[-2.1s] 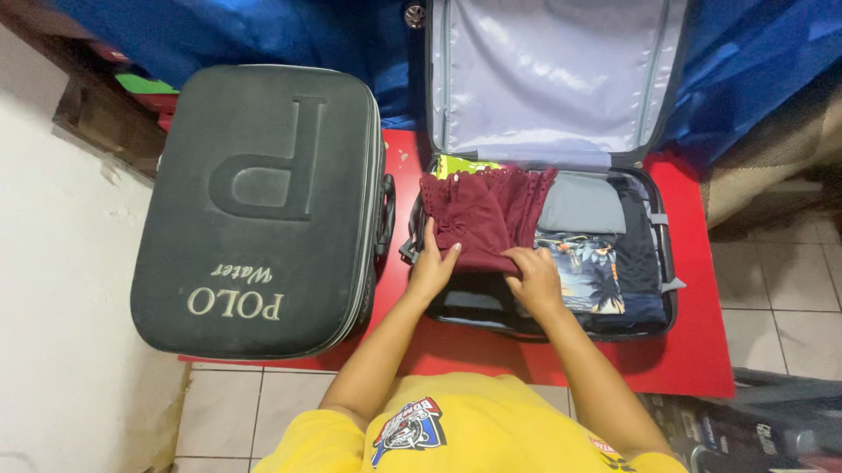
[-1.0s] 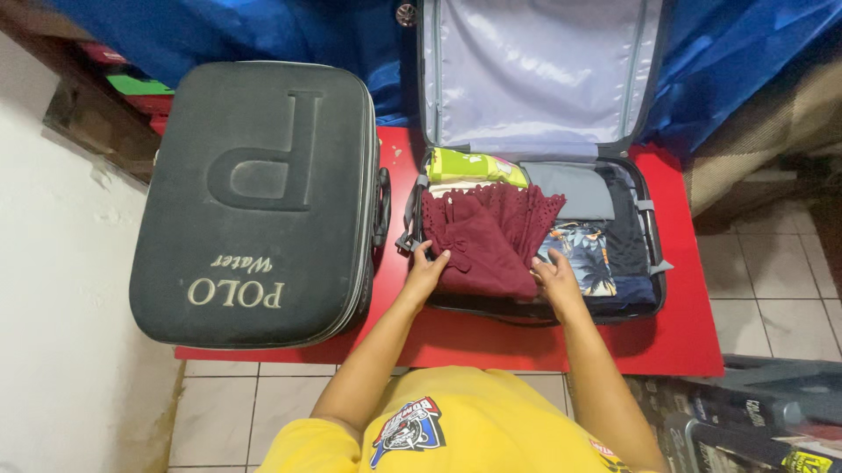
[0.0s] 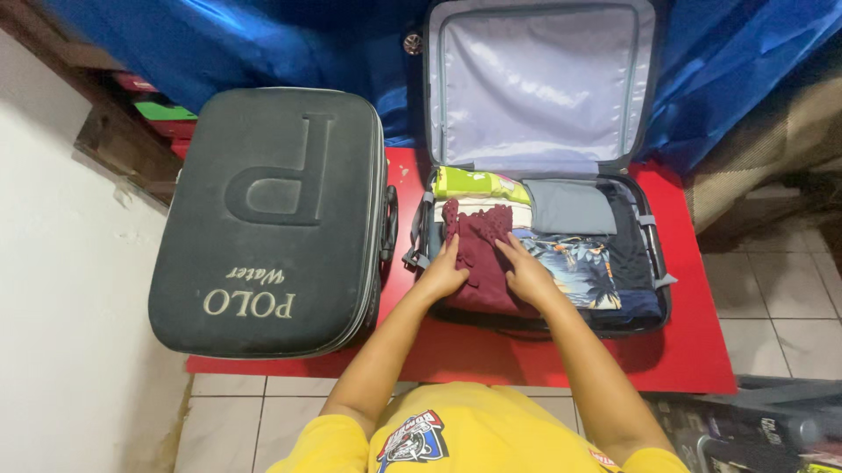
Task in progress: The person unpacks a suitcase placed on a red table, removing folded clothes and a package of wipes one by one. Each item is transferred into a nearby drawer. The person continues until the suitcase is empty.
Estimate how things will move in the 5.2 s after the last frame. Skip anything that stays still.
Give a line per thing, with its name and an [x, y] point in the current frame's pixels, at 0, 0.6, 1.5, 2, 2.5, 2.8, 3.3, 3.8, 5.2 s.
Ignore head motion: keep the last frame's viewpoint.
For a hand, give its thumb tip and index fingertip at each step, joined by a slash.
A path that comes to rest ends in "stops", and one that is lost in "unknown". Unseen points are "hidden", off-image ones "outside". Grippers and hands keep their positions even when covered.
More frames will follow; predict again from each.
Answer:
maroon lace-trimmed garment: [482, 259] [486, 265] [724, 356] outside outside outside outside outside hidden
left hand: [467, 272]/[452, 232] [471, 277]/[459, 231] [674, 359]/[727, 294] outside outside outside outside outside [571, 313]/[583, 261]
right hand: [510, 274]/[496, 239] [516, 279]/[511, 246] [760, 406]/[783, 357] outside outside outside outside outside [592, 333]/[599, 284]

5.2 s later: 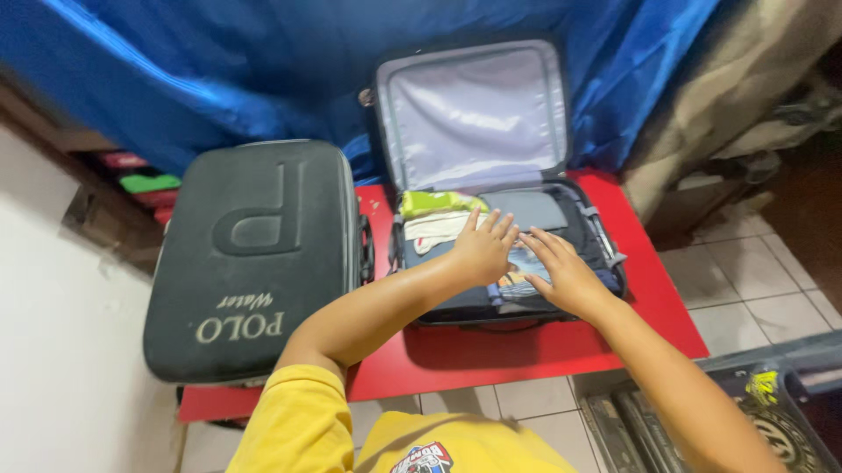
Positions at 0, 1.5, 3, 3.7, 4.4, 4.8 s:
tropical print shorts: [524, 267] [509, 282] [492, 279] [495, 177] [472, 218] [473, 221]
left hand: [512, 271]/[515, 226] [490, 271]/[483, 263] [459, 270]/[459, 262] [469, 196]/[467, 186] [457, 247]/[457, 242] [456, 252]/[455, 247]
right hand: [530, 281]/[525, 237] [536, 258]/[538, 244] [529, 261]/[523, 252] [544, 185]/[545, 177] [520, 238]/[498, 217] [518, 253]/[507, 246]

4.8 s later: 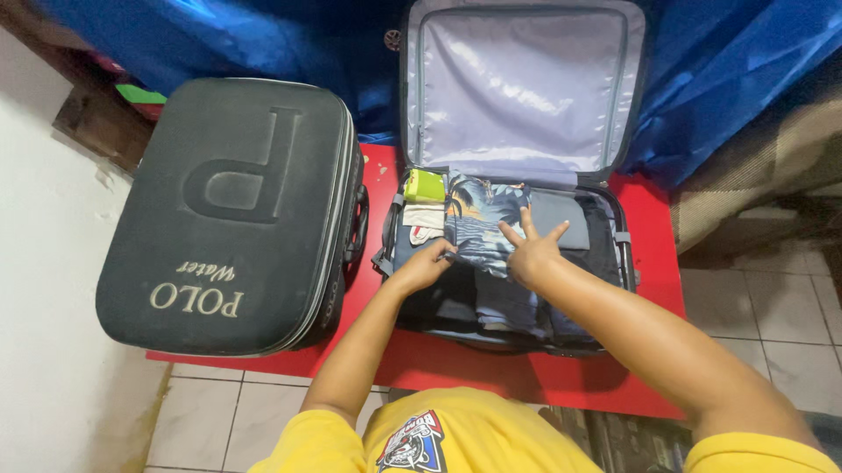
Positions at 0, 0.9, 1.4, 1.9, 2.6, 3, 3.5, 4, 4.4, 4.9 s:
tropical print shorts: [484, 223] [486, 266] [488, 252] [481, 241] [481, 240] [480, 242] [482, 252] stops
left hand: [454, 260]/[454, 253] [439, 317]/[450, 307] [453, 238]/[446, 224] [471, 227]/[471, 199] [470, 272]/[458, 237] [460, 275]/[471, 251] [449, 266]/[431, 248] [451, 256]/[440, 233] [458, 248]/[460, 227] [458, 253]/[429, 229]
right hand: [522, 283]/[512, 269] [538, 319]/[538, 312] [535, 236]/[540, 226] [490, 230]/[495, 202] [503, 274]/[503, 246] [520, 290]/[498, 265] [511, 269]/[531, 261] [507, 256]/[526, 238] [509, 259]/[512, 234] [509, 259]/[509, 239]

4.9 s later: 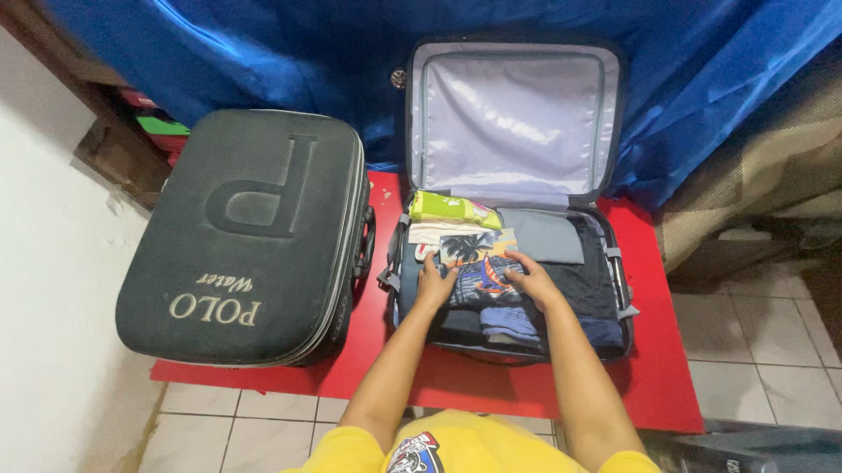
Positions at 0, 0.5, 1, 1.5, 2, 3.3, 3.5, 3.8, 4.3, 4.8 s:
tropical print shorts: [479, 268] [479, 266] [465, 280] [482, 275] [624, 351] outside outside outside outside outside
left hand: [458, 268]/[430, 247] [457, 281]/[443, 261] [433, 292]/[440, 264] [431, 297]/[446, 253] [570, 359]/[625, 318] outside outside outside outside outside
right hand: [506, 273]/[505, 255] [502, 279]/[497, 263] [484, 307]/[481, 272] [499, 312]/[517, 266] [663, 425]/[724, 379] outside outside outside outside outside

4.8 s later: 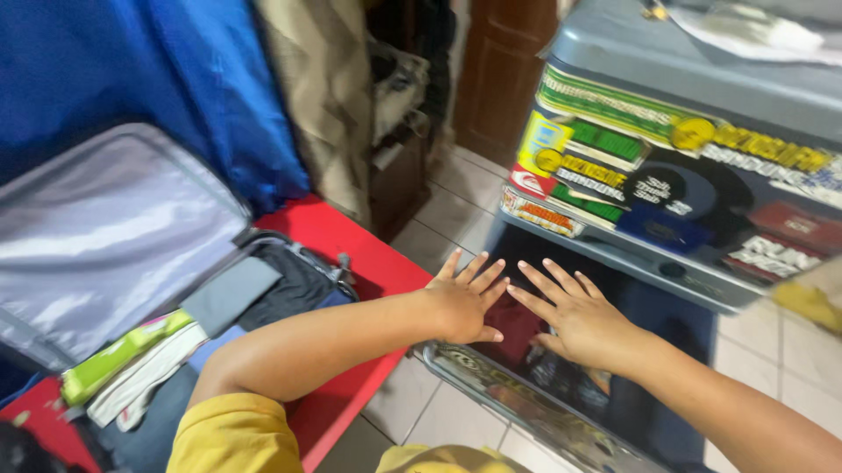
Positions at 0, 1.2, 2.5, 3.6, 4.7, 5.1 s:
folded gray garment: [230, 294] [230, 294] [245, 294] [260, 359] [255, 349] [242, 341]
left hand: [500, 339]/[504, 281] [179, 455]/[146, 421] [227, 384]/[207, 365] [193, 365]/[177, 358] [184, 377]/[198, 364] [206, 376]/[179, 359]
right hand: [537, 346]/[508, 287] [206, 429]/[165, 398] [235, 327]/[213, 317] [247, 324]/[246, 297] [268, 343]/[261, 334] [256, 334]/[244, 315]

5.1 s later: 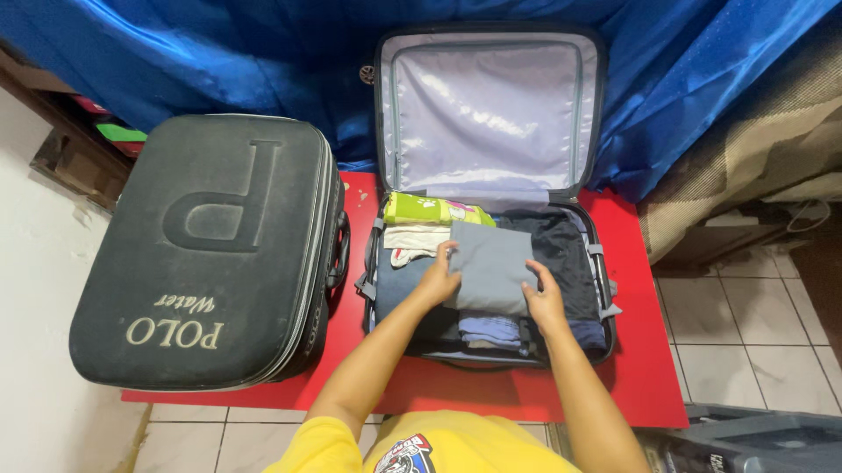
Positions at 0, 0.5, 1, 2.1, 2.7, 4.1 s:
folded gray garment: [489, 268] [489, 267] [496, 251] [486, 273] [456, 286] [470, 285]
left hand: [459, 275]/[453, 244] [464, 267]/[461, 252] [463, 260]/[460, 230] [448, 282]/[440, 252] [419, 317]/[439, 318] [436, 269]/[449, 273]
right hand: [523, 285]/[529, 262] [518, 277]/[519, 260] [525, 272]/[529, 249] [499, 328]/[502, 303] [457, 331]/[455, 319] [518, 285]/[505, 277]

